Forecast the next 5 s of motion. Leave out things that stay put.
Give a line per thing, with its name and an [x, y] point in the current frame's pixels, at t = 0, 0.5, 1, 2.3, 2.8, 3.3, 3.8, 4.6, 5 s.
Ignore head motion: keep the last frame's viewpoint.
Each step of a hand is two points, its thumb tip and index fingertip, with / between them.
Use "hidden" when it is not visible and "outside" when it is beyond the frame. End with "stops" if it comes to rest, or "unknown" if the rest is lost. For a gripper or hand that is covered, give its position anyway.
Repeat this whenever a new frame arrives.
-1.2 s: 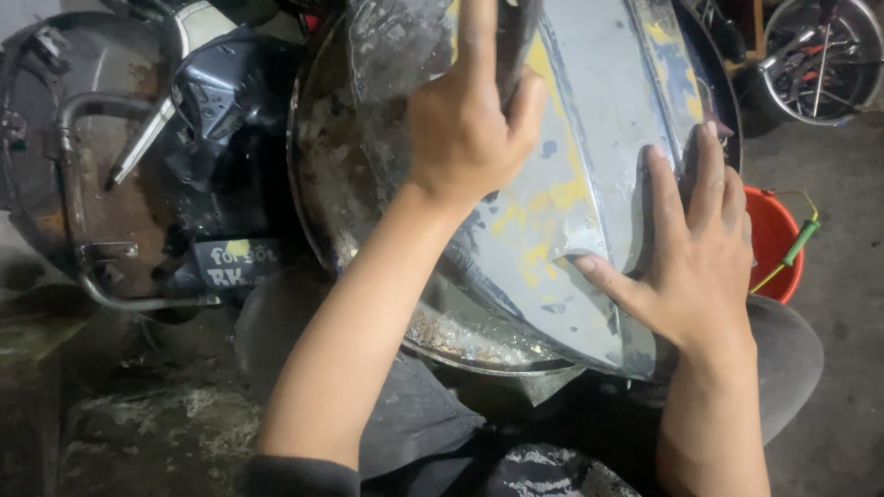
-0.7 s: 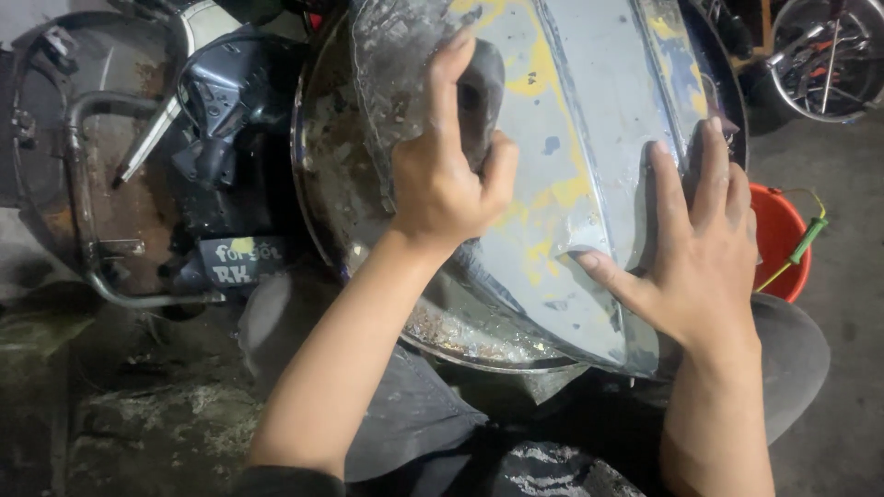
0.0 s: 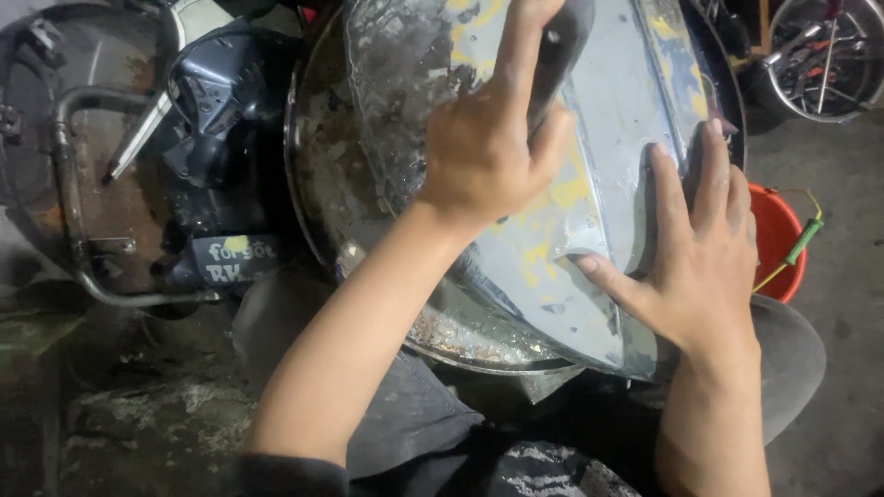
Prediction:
dark sanding block: [550, 72] [559, 56] [543, 61] [437, 17] [438, 16] [449, 46] [454, 41] [457, 48] [471, 68]
left hand: [544, 93]/[540, 12] [554, 69]/outside [544, 82]/outside outside outside [467, 40]/outside [467, 37]/outside [477, 53]/outside [480, 76]/outside

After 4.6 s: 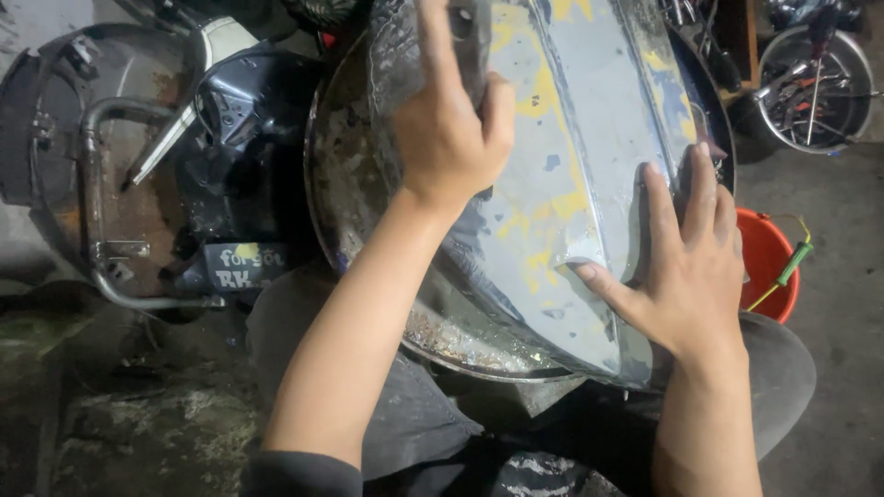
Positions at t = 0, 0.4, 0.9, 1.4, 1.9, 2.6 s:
dark sanding block: [472, 69] [485, 87] [489, 68] [499, 47] [490, 84] [479, 59]
left hand: [490, 74]/[441, 0] [492, 94]/[460, 13] [493, 81]/outside [527, 21]/outside [506, 73]/[481, 10] [508, 31]/outside

